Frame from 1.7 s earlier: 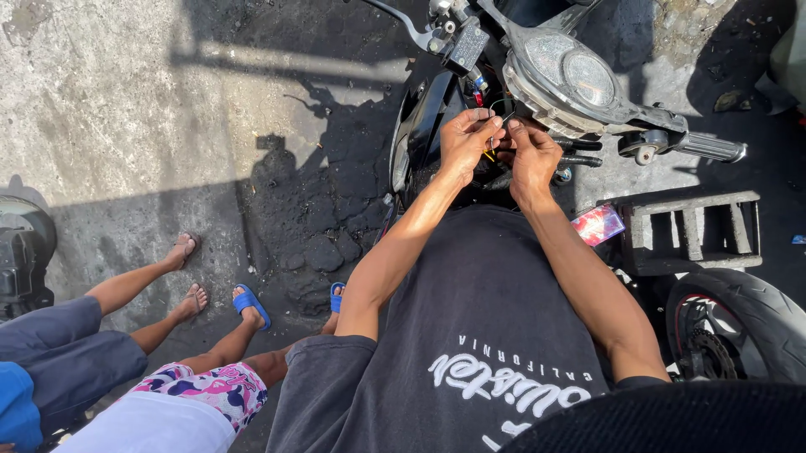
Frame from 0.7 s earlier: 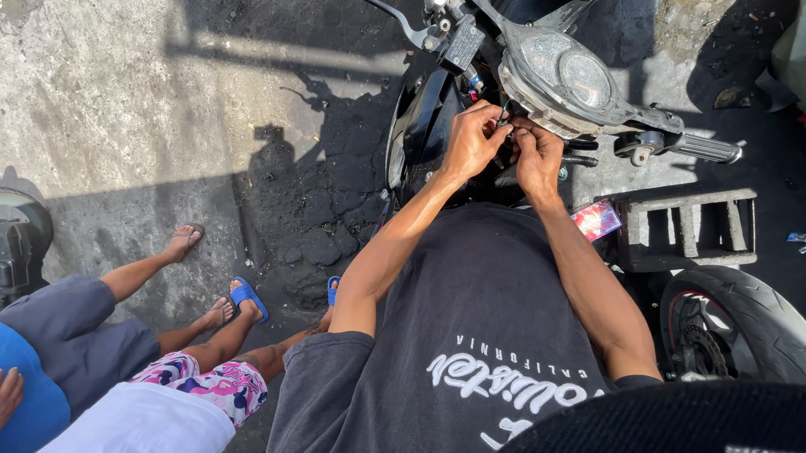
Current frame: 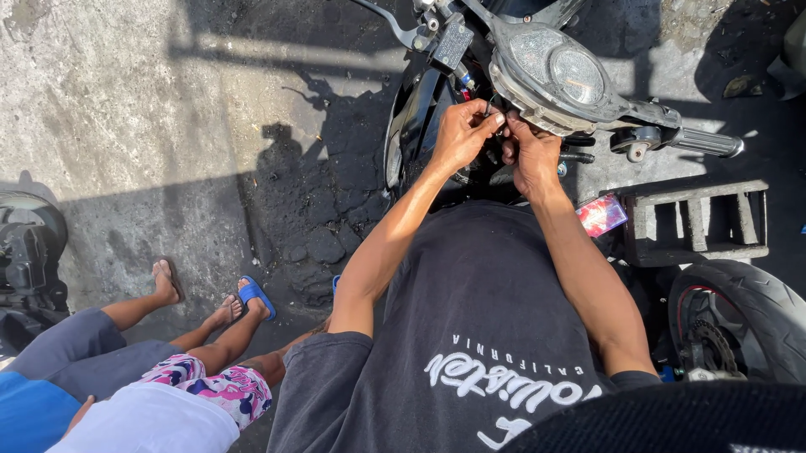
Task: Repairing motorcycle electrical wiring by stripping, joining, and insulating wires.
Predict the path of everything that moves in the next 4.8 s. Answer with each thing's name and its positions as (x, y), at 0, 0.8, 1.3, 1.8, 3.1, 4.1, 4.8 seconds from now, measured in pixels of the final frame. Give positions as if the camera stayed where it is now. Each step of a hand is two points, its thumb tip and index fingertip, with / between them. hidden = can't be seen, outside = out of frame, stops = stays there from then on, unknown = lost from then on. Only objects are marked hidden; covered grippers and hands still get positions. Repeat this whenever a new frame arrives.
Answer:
left hand: (502, 116)/(500, 116) (497, 110)/(496, 116) (498, 123)/(496, 112) (494, 132)/(491, 120) (495, 122)/(494, 117) (498, 124)/(497, 124) (503, 120)/(503, 121)

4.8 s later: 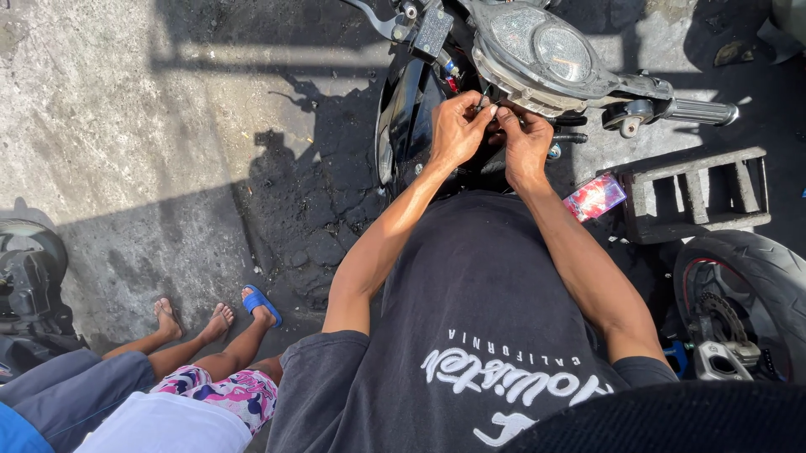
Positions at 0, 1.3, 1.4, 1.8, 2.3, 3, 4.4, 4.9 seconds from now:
black-handled pliers: (565, 128) (565, 128) (565, 128) (578, 133) (547, 142) (568, 136) (524, 141) (521, 138)
left hand: (493, 106)/(493, 107) (491, 103)/(486, 112) (490, 105)/(488, 115) (486, 113)/(485, 112) (482, 112)/(485, 111) (481, 120)/(481, 112) (486, 115)/(485, 108) (489, 116)/(487, 109)
right hand: (500, 110)/(500, 104) (571, 178)/(571, 167) (569, 184)/(569, 171) (543, 156)/(540, 132) (536, 158)/(539, 143) (570, 152)/(573, 142) (533, 185)/(525, 176) (536, 180)/(533, 177)

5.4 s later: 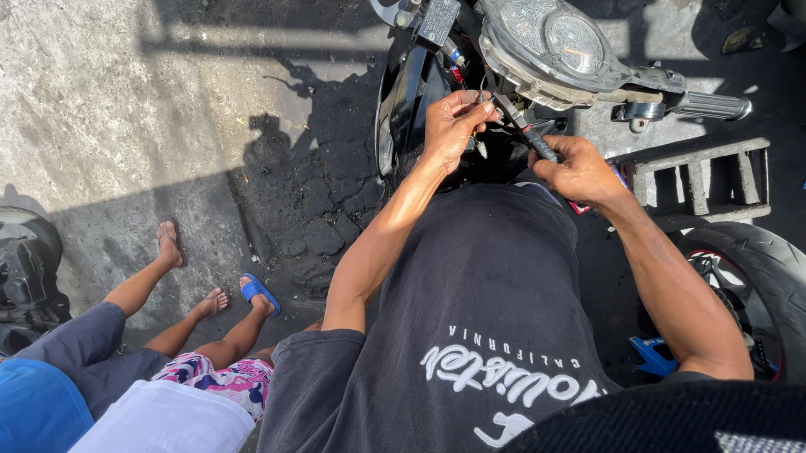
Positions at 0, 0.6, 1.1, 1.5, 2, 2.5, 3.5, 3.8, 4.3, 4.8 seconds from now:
right hand: (539, 172)/(535, 171) (536, 166)/(535, 166) (538, 165)/(526, 157) (538, 165)/(534, 165) (534, 166)/(530, 166) (538, 165)/(525, 155) (525, 168)/(516, 153) stops

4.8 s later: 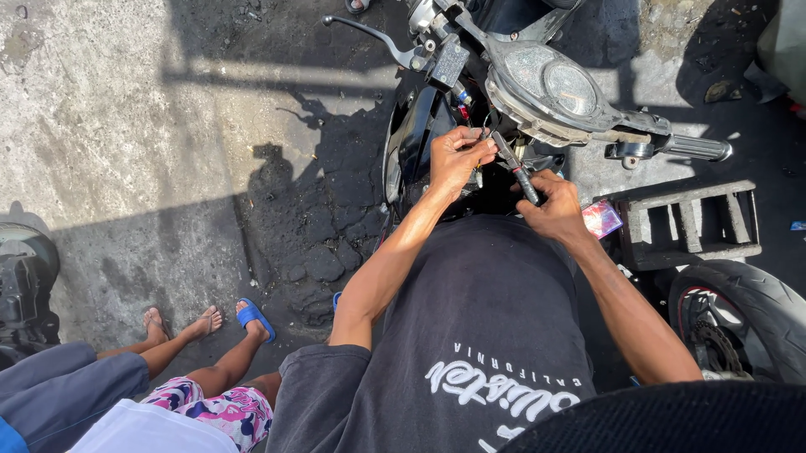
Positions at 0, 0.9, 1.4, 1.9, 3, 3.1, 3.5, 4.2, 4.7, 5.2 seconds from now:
thin electrical wires: (485, 130) (486, 132) (491, 134) (477, 121) hidden hidden hidden (473, 138) stops
black-handled pliers: (515, 169) (519, 168) (518, 171) (557, 239) (546, 278) (554, 274) hidden hidden hidden hidden
black electrical tape roll: (628, 150) (628, 150) (628, 150) (628, 150) hidden hidden hidden (601, 158) (551, 212) (487, 196)
right hand: (521, 200)/(517, 190) (524, 200)/(522, 196) (521, 205)/(520, 200) (551, 270)/(553, 258) (534, 272)/(540, 280) (530, 270)/(540, 279) (600, 285)/(597, 289) (584, 165)/(622, 147) (546, 224)/(554, 191) (486, 205)/(473, 176)

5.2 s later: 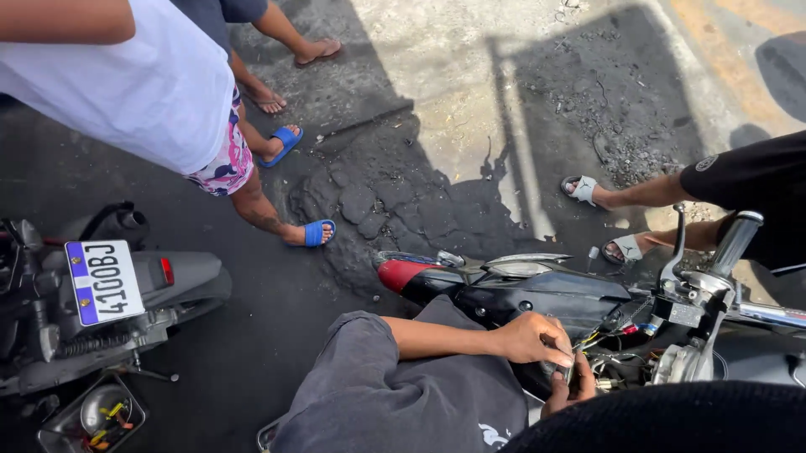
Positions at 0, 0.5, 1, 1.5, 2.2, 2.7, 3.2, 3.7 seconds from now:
black electrical tape roll: (570, 374) (595, 401) outside outside outside outside outside outside
strip of black tape: hidden hidden (596, 427) (596, 424) outside outside (572, 416) (601, 373)
left hand: (569, 362)/(573, 356) (593, 379)/(591, 378) (614, 421)/(608, 420) (608, 403)/(600, 405) outside outside (573, 436)/(572, 436) (594, 374)/(602, 382)
right hand: (561, 375)/(582, 354) (591, 404)/(609, 392) (581, 438)/(602, 447) outside outside outside outside outside

